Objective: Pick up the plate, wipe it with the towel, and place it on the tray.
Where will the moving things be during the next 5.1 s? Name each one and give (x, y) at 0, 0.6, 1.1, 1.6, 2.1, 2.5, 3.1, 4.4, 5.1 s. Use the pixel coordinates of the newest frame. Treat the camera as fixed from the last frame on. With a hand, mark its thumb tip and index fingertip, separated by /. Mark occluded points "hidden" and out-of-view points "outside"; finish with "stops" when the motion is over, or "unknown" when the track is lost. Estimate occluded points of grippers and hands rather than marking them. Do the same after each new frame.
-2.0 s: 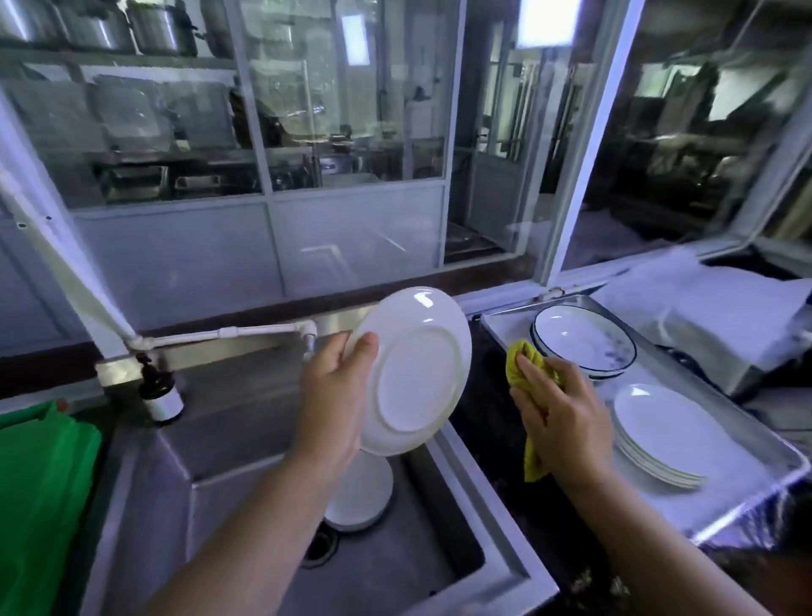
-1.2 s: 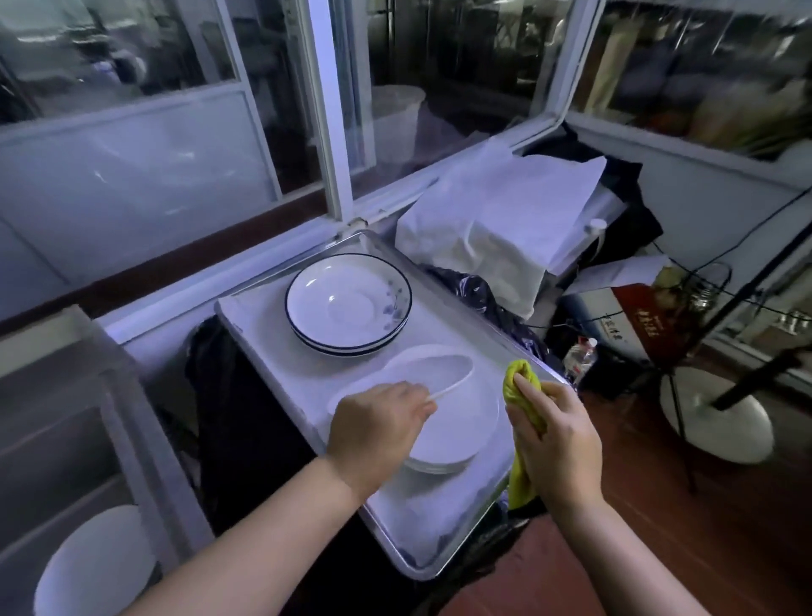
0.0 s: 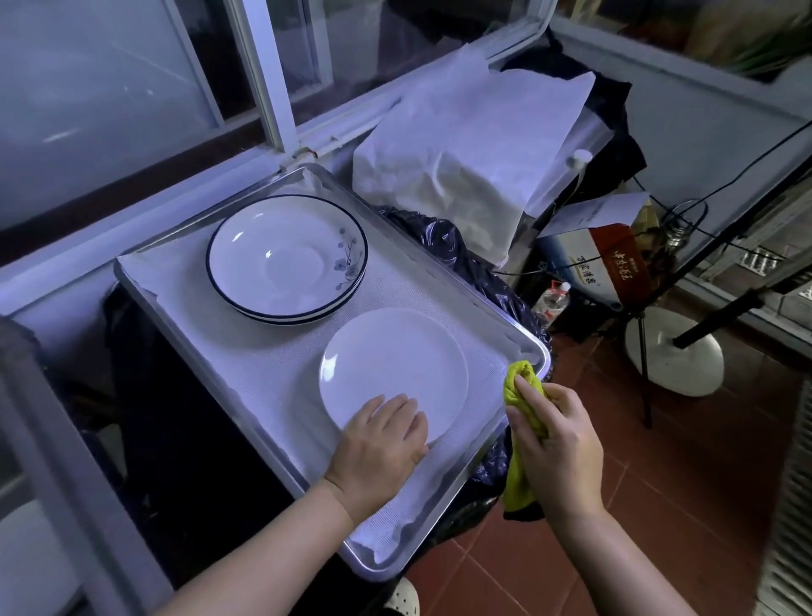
yellow towel: (521, 425) (417, 363) (379, 370) (239, 460) outside outside outside hidden hidden
left hand: (425, 432)/(415, 414) (341, 436)/(343, 411) (236, 490)/(252, 472) (93, 535)/(125, 519) outside outside outside unknown
right hand: (511, 410)/(515, 381) (396, 342)/(398, 314) (335, 375)/(346, 350) (245, 476)/(229, 440) outside outside outside unknown

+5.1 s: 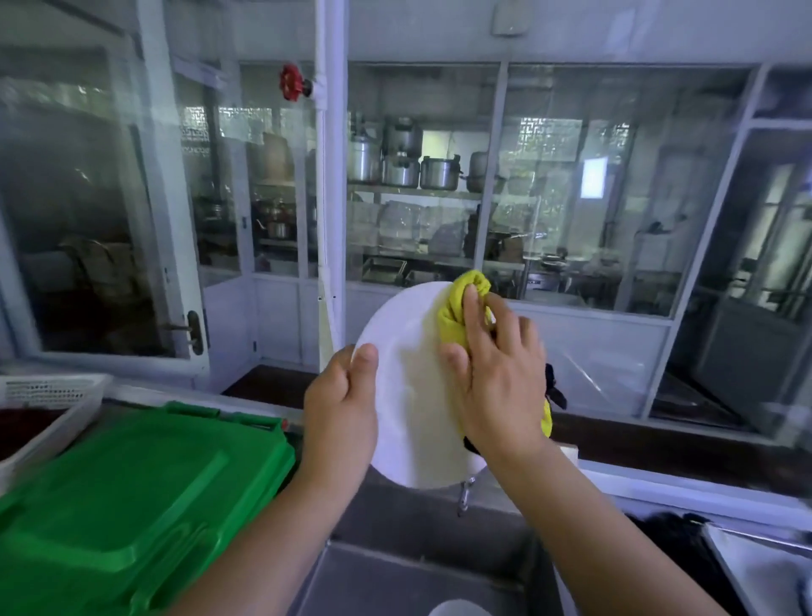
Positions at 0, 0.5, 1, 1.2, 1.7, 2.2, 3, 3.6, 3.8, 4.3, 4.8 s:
white plate: (429, 384) (436, 386) (430, 390) (427, 367) (424, 355) (412, 352) (465, 407) (452, 394) (456, 410) (477, 404) (476, 387)
yellow towel: (475, 330) (485, 322) (481, 335) (432, 393) (437, 405) (473, 394) (488, 360) (510, 410) (523, 411) (509, 327) (543, 389)
left hand: (365, 343)/(372, 388) (359, 329)/(374, 365) (359, 330)/(366, 374) (355, 312)/(372, 349) (351, 304)/(356, 354) (339, 304)/(356, 348) (402, 340)/(403, 389) (386, 356)/(390, 400) (412, 353)/(402, 373) (448, 323)/(416, 372) (439, 341)/(433, 365)
right hand: (449, 330)/(470, 291) (464, 310)/(476, 280) (456, 323)/(464, 292) (388, 378)/(385, 344) (407, 400)/(404, 362) (461, 397)/(464, 367) (457, 344)/(469, 306) (503, 342)/(520, 304) (507, 343)/(522, 298) (479, 319)/(487, 274) (532, 332)/(564, 287)

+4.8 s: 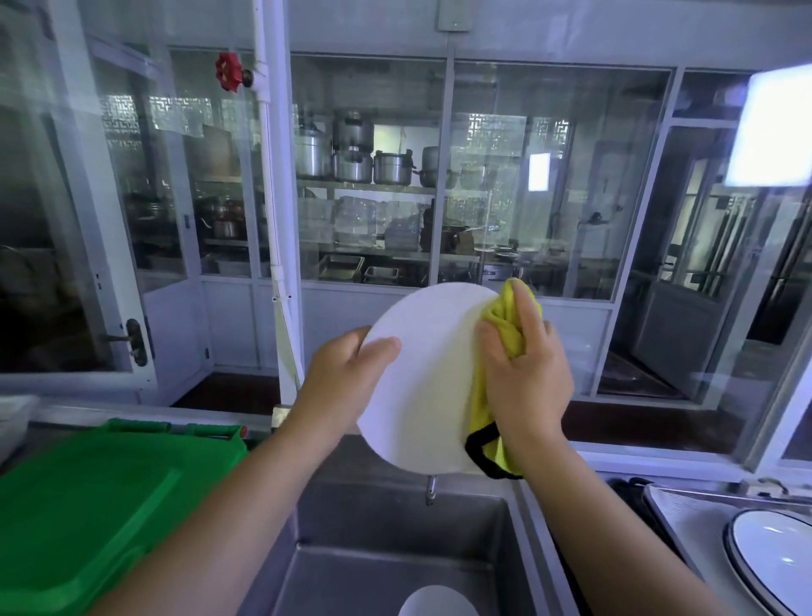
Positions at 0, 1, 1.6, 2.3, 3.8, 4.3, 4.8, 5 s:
white plate: (436, 377) (411, 396) (420, 379) (419, 342) (406, 373) (387, 366) (387, 349) (385, 358)
yellow towel: (499, 375) (467, 348) (475, 349) (399, 405) (499, 439) (439, 391) (422, 424) (444, 383)
left hand: (397, 335)/(393, 359) (371, 319)/(350, 366) (356, 324)/(359, 377) (341, 303)/(369, 330) (323, 327)/(348, 354) (402, 348)/(413, 367) (338, 333)/(355, 343) (331, 325)/(347, 347)
right hand: (487, 320)/(514, 276) (438, 339)/(451, 288) (455, 341)/(480, 300) (390, 426)/(384, 380) (461, 371)/(462, 357) (435, 380)/(433, 362) (397, 420)/(421, 373) (417, 367)/(445, 334)

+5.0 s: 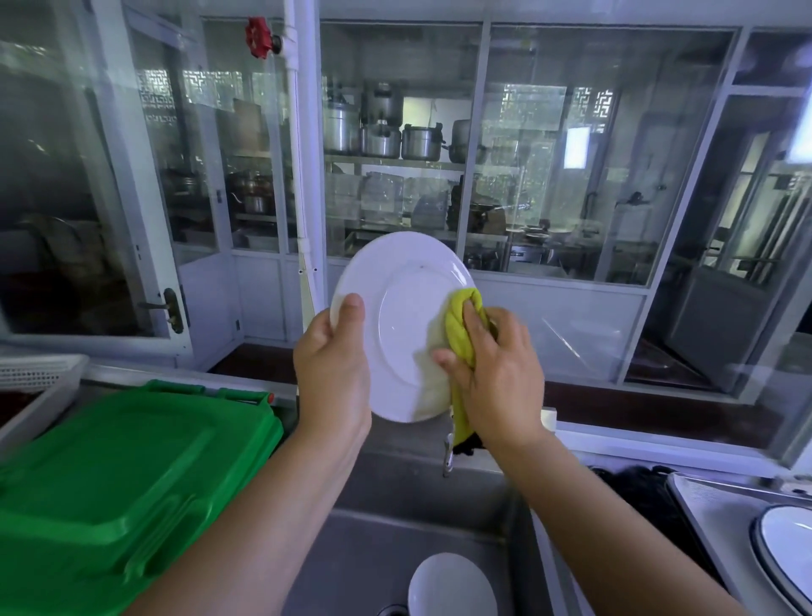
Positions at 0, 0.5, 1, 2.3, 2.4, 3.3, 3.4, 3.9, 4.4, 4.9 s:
white plate: (406, 326) (399, 341) (404, 355) (416, 329) (420, 328) (434, 321) (436, 331) (418, 379) (425, 338) (429, 344)
yellow towel: (464, 356) (435, 383) (440, 393) (475, 380) (490, 376) (488, 374) (496, 379) (487, 354) (493, 393) (435, 369)
left hand: (354, 292)/(369, 314) (345, 294)/(360, 315) (352, 307)/(363, 327) (364, 301)/(379, 325) (355, 309)/(371, 322) (387, 293)/(365, 331) (386, 307)/(379, 329) (415, 315)/(376, 345) (360, 283)/(359, 318) (379, 286)/(369, 331)
right hand: (438, 338)/(468, 307) (433, 379)/(424, 348) (439, 384)/(428, 366) (498, 317)/(504, 293) (506, 308)/(516, 283) (516, 309)/(519, 288) (523, 309)/(525, 291) (469, 324)/(476, 280) (495, 380)/(520, 330) (409, 378)/(412, 336)

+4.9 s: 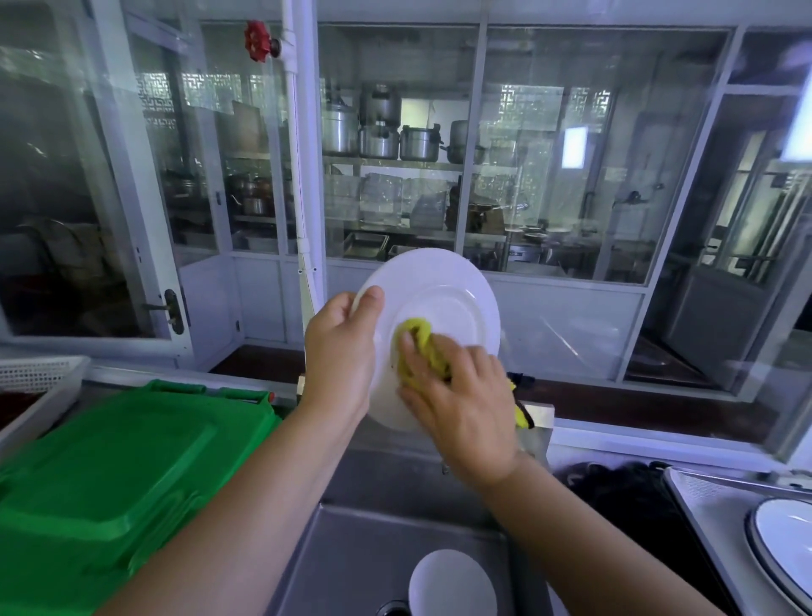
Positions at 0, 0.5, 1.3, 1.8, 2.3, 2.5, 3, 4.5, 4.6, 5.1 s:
white plate: (425, 338) (418, 332) (404, 351) (387, 407) (509, 512) (588, 580) outside outside outside outside
yellow towel: (431, 362) (441, 331) (481, 363) (449, 369) (625, 607) outside outside outside outside outside
left hand: (376, 282)/(366, 326) (359, 276)/(362, 312) (352, 292)/(337, 336) (365, 344)/(325, 389) (488, 439)/(474, 465) (586, 518)/(557, 531) outside outside outside outside
right hand: (405, 372)/(408, 331) (426, 339)/(435, 301) (472, 354)/(492, 312) (438, 345)/(446, 304) (611, 536)/(630, 506) outside/(786, 606) outside outside outside outside

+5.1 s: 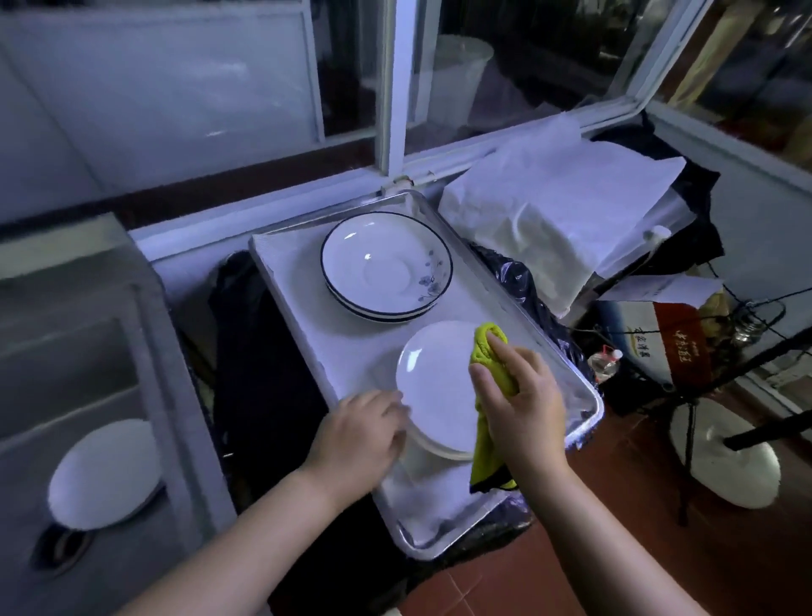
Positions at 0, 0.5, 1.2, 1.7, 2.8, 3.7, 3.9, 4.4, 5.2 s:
white plate: (107, 474) (107, 474) (100, 470) (95, 469) outside hidden hidden hidden hidden
yellow towel: (492, 404) (53, 406) (51, 447) (51, 453) outside outside hidden hidden hidden
left hand: (400, 439)/(404, 426) (30, 523)/(31, 505) (28, 514)/(30, 524) (27, 515)/(17, 525) outside unknown
right hand: (472, 365)/(480, 336) (10, 388)/(32, 348) (36, 443)/(48, 412) (37, 448)/(50, 418) outside unknown

